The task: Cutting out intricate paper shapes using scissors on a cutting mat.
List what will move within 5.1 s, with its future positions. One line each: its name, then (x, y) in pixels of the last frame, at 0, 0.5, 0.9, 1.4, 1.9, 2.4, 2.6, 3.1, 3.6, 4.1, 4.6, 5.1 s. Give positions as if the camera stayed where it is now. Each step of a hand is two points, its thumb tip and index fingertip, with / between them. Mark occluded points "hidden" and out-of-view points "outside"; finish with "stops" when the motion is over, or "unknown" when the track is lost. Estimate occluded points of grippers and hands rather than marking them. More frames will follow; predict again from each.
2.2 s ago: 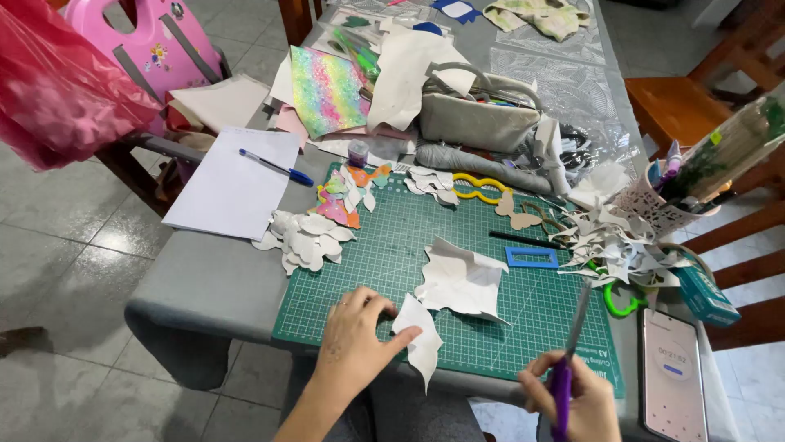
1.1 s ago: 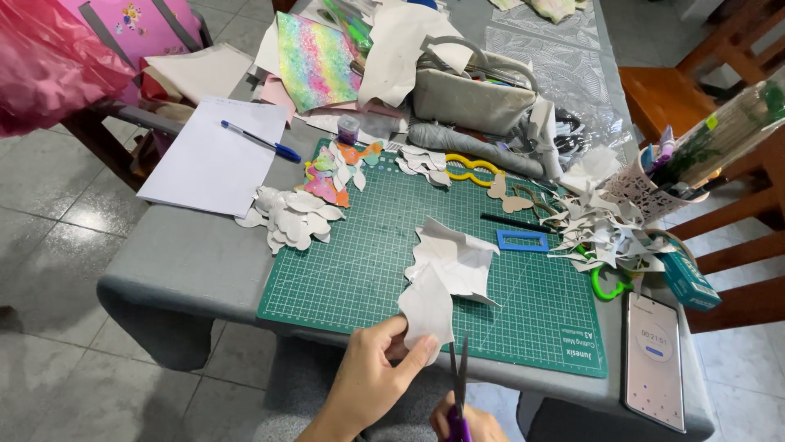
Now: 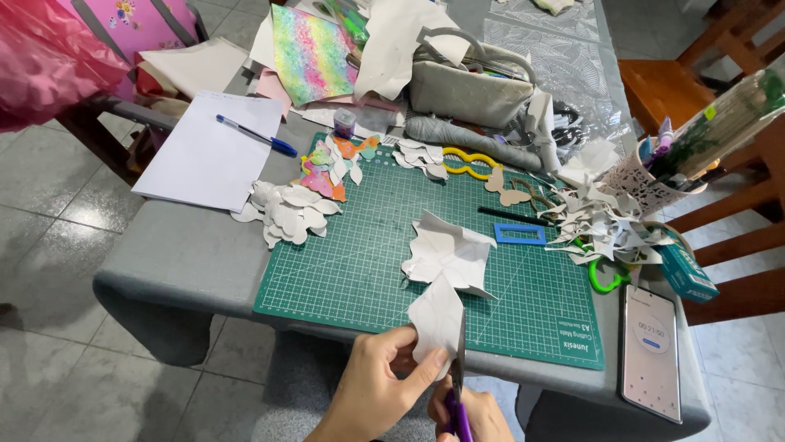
purple-handled scissors: (457, 384) (459, 385) (460, 384) (461, 383) (464, 384) (467, 384) (466, 385) (466, 387) (470, 386) stops
small pointed white paper piece: (437, 322) (438, 329) (436, 334) (435, 335) (439, 338) (445, 340) (442, 342) (443, 347) (446, 348) (447, 352) (449, 357) (449, 361)
left hand: (445, 352)/(396, 373) (453, 349)/(443, 360) (453, 352)/(443, 367) (450, 350)/(427, 372) (455, 354)/(438, 372) (457, 353)/(444, 372) (453, 354)/(432, 375) (454, 356)/(404, 379) (451, 353)/(441, 371) (448, 353)/(435, 376) (448, 358)/(422, 383) (450, 361)/(411, 382)
right hand: (443, 434)/(448, 421) (446, 434)/(446, 425) (443, 428)/(435, 425) (445, 430)/(446, 428) (452, 433)/(458, 427) (457, 430)/(458, 424) (457, 433)/(460, 424) (462, 438)/(462, 424) (464, 441)/(469, 433) (462, 440)/(468, 430) (453, 437)/(474, 430) outside/(483, 434)

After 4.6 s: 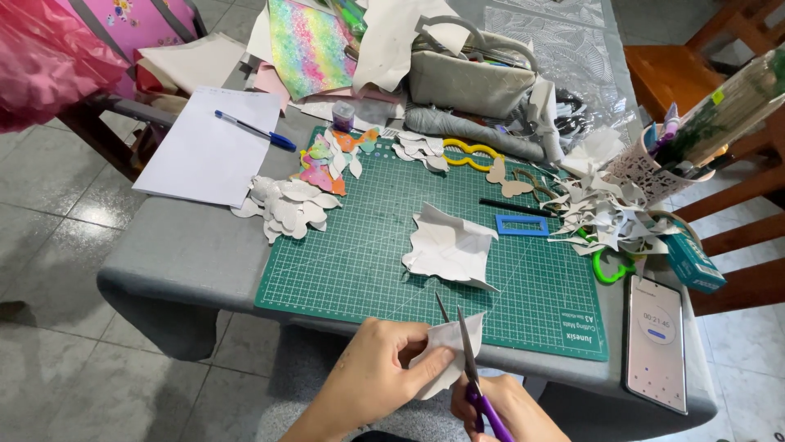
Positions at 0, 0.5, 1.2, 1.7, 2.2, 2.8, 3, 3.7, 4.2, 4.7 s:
small pointed white paper piece: (450, 350) (450, 353) (455, 363) (456, 365) (463, 365) (468, 367) (467, 367) (463, 368) (458, 371) (454, 370)
left hand: (450, 351)/(424, 376) (452, 354)/(413, 375) (458, 345)/(458, 350) (456, 348)/(458, 355) (465, 340)/(465, 342) (464, 342)/(465, 346) (463, 342)/(465, 346) (463, 342)/(467, 344) (467, 341)/(471, 341) (464, 341)/(465, 350)
right hand: (455, 430)/(477, 422) (473, 440)/(486, 426) (458, 430)/(460, 426) (453, 428)/(457, 429) (462, 429)/(436, 423) (462, 425)/(445, 422) (459, 424)/(459, 430) (463, 426)/(452, 419) (467, 425)/(456, 431) (466, 431)/(477, 426)

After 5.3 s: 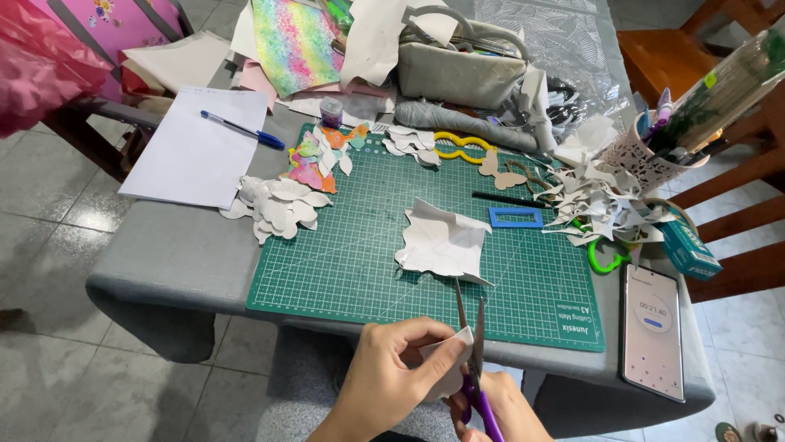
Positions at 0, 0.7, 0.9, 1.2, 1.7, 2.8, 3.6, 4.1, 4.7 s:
purple-handled scissors: (473, 376) (476, 377) (476, 376) (478, 374) (475, 373) (488, 329) (530, 307) (506, 288) (642, 169)
small pointed white paper piece: (446, 363) (440, 357) (441, 356) (441, 358) (448, 367) (427, 329) (406, 325) (395, 346) (428, 339)
left hand: (463, 343)/(462, 356) (467, 344)/(465, 356) (463, 343)/(465, 355) (462, 343)/(464, 354) (461, 341)/(461, 356) (467, 297)/(454, 310) (441, 297)/(428, 311) (402, 330)/(405, 308) (430, 326)/(424, 286)
right hand: (466, 431)/(462, 421) (476, 435)/(473, 426) (471, 432)/(476, 422) (466, 431)/(480, 418) (462, 425)/(477, 416) (480, 369)/(491, 365) (492, 336)/(525, 336) (498, 306)/(524, 304) (621, 188)/(649, 193)

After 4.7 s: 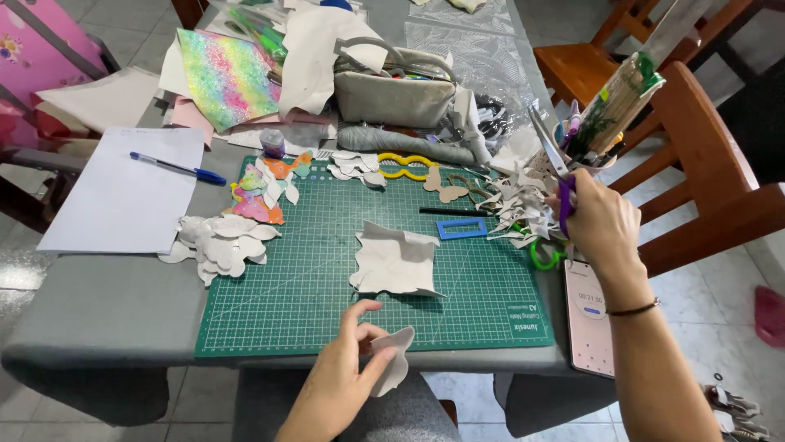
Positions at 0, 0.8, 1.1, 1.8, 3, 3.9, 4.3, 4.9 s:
purple-handled scissors: (563, 176) (441, 311) (454, 312) (428, 412) (419, 403) stops
small pointed white paper piece: (390, 361) (388, 342) (387, 330) (371, 328) (385, 322) (386, 329) stops
left hand: (390, 348)/(381, 308) (389, 323)/(379, 293) (394, 361)/(391, 362) (383, 354)/(381, 360) (397, 368)/(395, 375) (404, 372)/(402, 386) (402, 372)/(401, 381) (404, 378)/(405, 385)
right hand: (549, 194)/(572, 196) (409, 352)/(439, 338) (410, 349)/(441, 339) (421, 435)/outside outside/(421, 439) outside outside outside

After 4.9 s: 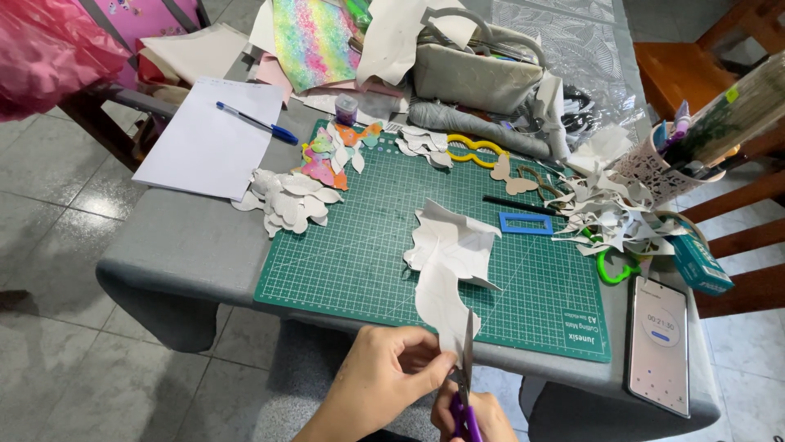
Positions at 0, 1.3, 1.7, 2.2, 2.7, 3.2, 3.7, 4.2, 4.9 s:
small pointed white paper piece: (445, 309) (460, 314) (459, 315) (466, 322) (464, 326) (470, 331) stops
right hand: (450, 436)/(454, 431) (453, 434)/(453, 422) (455, 436)/(458, 429) (437, 440)/(458, 424) (458, 439)/(469, 433) (441, 435)/(470, 426) outside/(478, 432) (457, 436)/(474, 431) (448, 428)/(457, 430)

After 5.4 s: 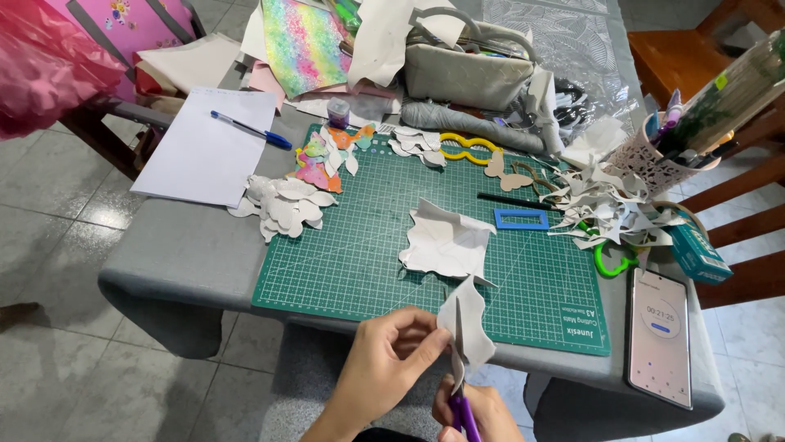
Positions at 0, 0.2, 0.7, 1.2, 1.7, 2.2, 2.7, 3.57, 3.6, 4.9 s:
small pointed white paper piece: (465, 328) (467, 328) (468, 331) (461, 327) (466, 331) (469, 336) (471, 335) (471, 343) (471, 348) (459, 361)
left hand: (448, 336)/(447, 336) (451, 338)/(452, 340) (457, 347)/(455, 346) (451, 338)/(450, 338) (456, 342)/(456, 345) (457, 344)/(452, 357) (453, 338)/(455, 349) (452, 343)/(455, 351) (452, 345)/(458, 351) (449, 354)/(449, 362)
right hand: (438, 426)/(451, 426) (447, 430)/(450, 423) (455, 421)/(446, 420) (442, 426)/(451, 427) (451, 426)/(459, 421) (463, 429)/(464, 420) (464, 432)/(473, 423) (464, 435)/(473, 425) (465, 437)/(472, 424) (467, 435)/(478, 422)

